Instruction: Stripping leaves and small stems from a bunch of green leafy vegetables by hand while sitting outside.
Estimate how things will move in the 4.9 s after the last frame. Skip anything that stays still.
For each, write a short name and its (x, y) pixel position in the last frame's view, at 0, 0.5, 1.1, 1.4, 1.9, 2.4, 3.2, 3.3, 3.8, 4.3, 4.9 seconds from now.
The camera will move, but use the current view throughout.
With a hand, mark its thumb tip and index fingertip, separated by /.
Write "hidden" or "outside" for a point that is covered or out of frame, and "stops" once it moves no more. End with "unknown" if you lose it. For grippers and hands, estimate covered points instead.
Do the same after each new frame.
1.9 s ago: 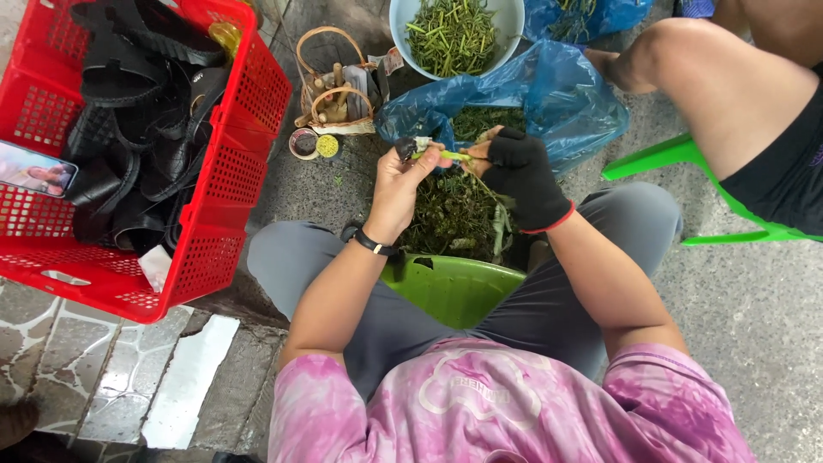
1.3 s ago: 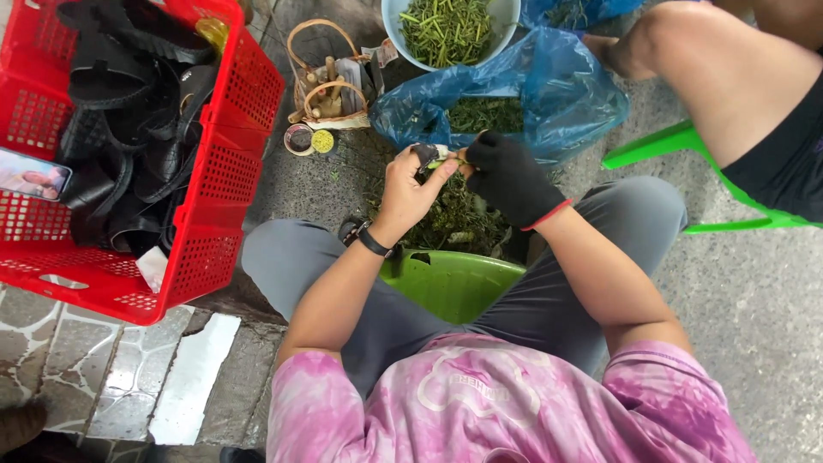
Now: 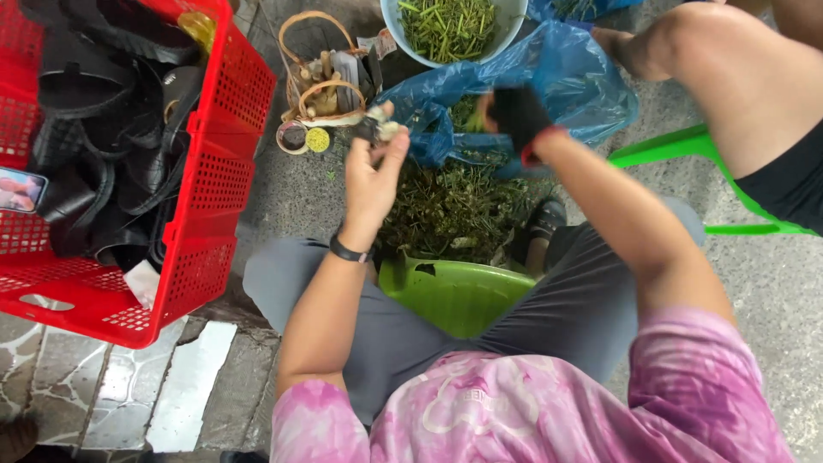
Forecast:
blue plastic bag of greens: (517, 93) (517, 93) (500, 112) (505, 105) (508, 106) (511, 106) (509, 92) (505, 94) (508, 105) stops
bunch of leafy green stalks: hidden hidden hidden hidden hidden hidden (530, 110) (533, 112) (458, 167) (458, 180) (462, 168)
left hand: (406, 135)/(393, 110) (406, 120)/(401, 104) (432, 132)/(427, 114) (429, 135)/(424, 123) (438, 149)/(435, 136) (444, 150)/(441, 136) (429, 160)/(427, 144) (430, 160)/(428, 144) (415, 166)/(406, 150) (463, 204)/(443, 190) (451, 201)/(447, 191)

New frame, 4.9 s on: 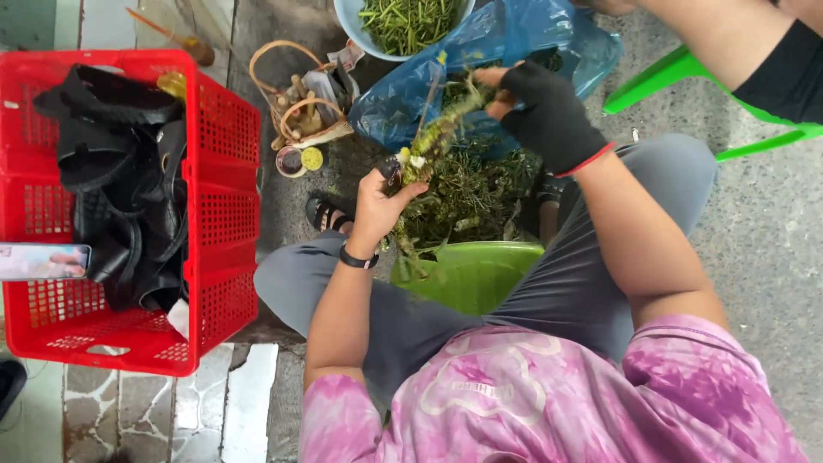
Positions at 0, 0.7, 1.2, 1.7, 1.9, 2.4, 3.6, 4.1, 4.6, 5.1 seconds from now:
bunch of leafy green stalks: (427, 149) (428, 184) (432, 191) (414, 189) (408, 185) (409, 183) (402, 183) (397, 184) (392, 181) (389, 179)
left hand: (424, 184)/(420, 174) (438, 183)/(428, 168) (435, 199)/(426, 193) (414, 195)/(411, 189) (406, 192)/(400, 187) (408, 186)/(396, 193) (401, 188)/(401, 192) (393, 191)/(389, 190) (389, 190)/(380, 182) (387, 185)/(378, 191)
right hand: (494, 110)/(479, 81) (436, 177)/(433, 166) (452, 192)/(451, 169) (447, 176)/(442, 161) (458, 161)/(454, 142) (450, 154)/(446, 147) (437, 148)/(451, 138) (457, 169)/(453, 157) (460, 170)/(456, 153) (453, 150)/(464, 144)

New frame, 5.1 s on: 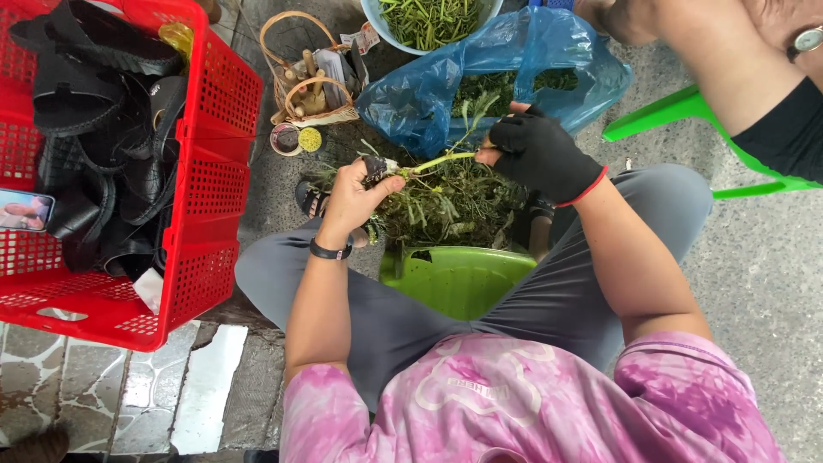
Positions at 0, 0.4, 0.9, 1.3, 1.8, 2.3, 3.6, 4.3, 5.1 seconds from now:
bunch of leafy green stalks: (406, 174) (409, 175) (409, 176) (393, 158) (411, 160) (404, 165) (419, 204) (452, 134) (404, 141)
left hand: (403, 179)/(393, 184) (403, 180)/(393, 186) (410, 184)/(402, 183) (389, 166)/(379, 172) (407, 168)/(394, 165) (413, 168)/(398, 170) (489, 260)/(486, 247) (438, 204)/(416, 198) (410, 155)/(401, 169)
right hand: (475, 154)/(487, 149) (473, 153)/(475, 142) (483, 159)/(486, 146) (516, 139)/(515, 139) (460, 151)/(451, 142) (441, 135)/(441, 137) (429, 195)/(434, 187) (470, 113)/(481, 112) (421, 159)/(423, 150)

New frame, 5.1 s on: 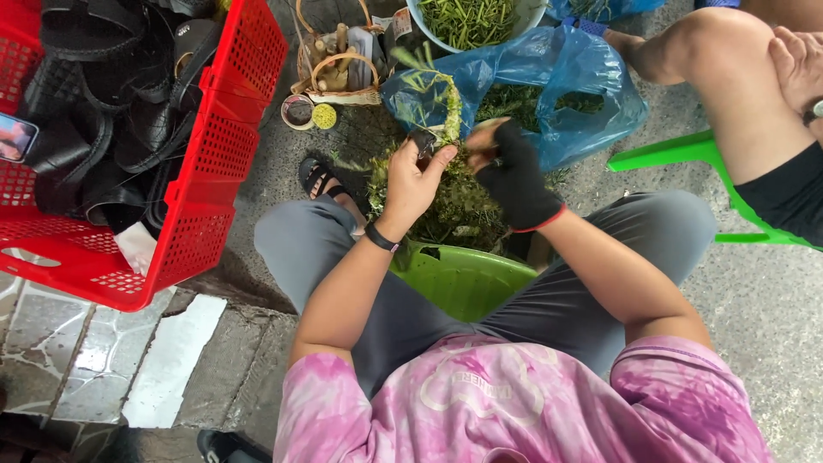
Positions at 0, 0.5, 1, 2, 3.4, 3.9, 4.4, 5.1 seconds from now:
bunch of leafy green stalks: (449, 134) (471, 170) (463, 164) stops
left hand: (452, 149)/(438, 162) (466, 176)/(451, 182) (464, 170)/(440, 182) (468, 165)/(448, 175) (467, 168)/(448, 173) (467, 169)/(449, 174) (464, 170)/(445, 181) (458, 173)/(437, 186)
right hand: (463, 155)/(469, 146) (496, 154)/(501, 154) (507, 130)/(512, 118) (492, 145)/(502, 127) (506, 113)/(517, 136) (509, 114)/(523, 132) (518, 114)/(511, 108) (515, 138)/(504, 110)

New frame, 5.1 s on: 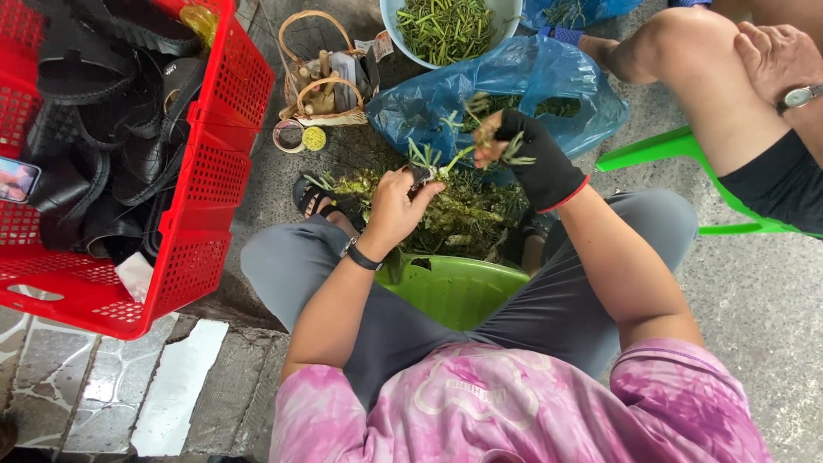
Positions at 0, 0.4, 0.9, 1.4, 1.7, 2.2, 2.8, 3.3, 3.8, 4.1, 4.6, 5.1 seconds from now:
bunch of leafy green stalks: (438, 174) (439, 173) (444, 177) (442, 177) (440, 173) (431, 166) (432, 171) (414, 185) (409, 174) (423, 148) (457, 125) (397, 157)
left hand: (437, 185)/(418, 199) (436, 184)/(418, 197) (442, 187)/(424, 198) (444, 186)/(427, 197) (445, 183)/(429, 187) (433, 175)/(418, 188) (441, 182)/(423, 190) (446, 183)/(429, 196) (455, 191)/(432, 193) (443, 188)/(431, 175) (409, 166)/(402, 136) (414, 168)/(422, 163)
right hand: (487, 148)/(473, 122) (486, 125)/(486, 124) (467, 148)/(467, 148) (453, 158)/(454, 165) (453, 157)/(454, 159) (435, 212)/(451, 213) (451, 168)/(451, 161) outside (470, 163)/(474, 157) (442, 202)/(456, 202) (447, 162)/(484, 178) (437, 203)/(448, 187)

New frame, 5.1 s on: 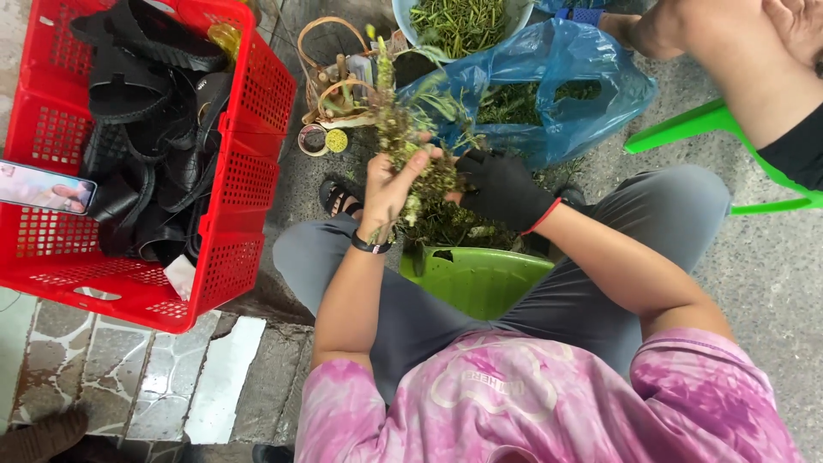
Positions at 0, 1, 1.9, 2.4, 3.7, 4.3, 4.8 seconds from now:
bunch of leafy green stalks: (411, 148) (481, 173) (484, 181) (437, 136) (464, 143) (469, 142) (484, 145)
left hand: (427, 158)/(436, 152) (466, 187)/(470, 189) (456, 188)/(470, 175) (449, 168)/(441, 166) (451, 177)/(439, 171) (468, 178)/(450, 157) (478, 199)/(470, 192)
right hand: (454, 191)/(464, 175) (511, 128)/(511, 111) (536, 81)/(522, 77) (532, 88)/(526, 79) (491, 131)/(493, 135) (444, 155)/(474, 166) (496, 141)/(507, 142)

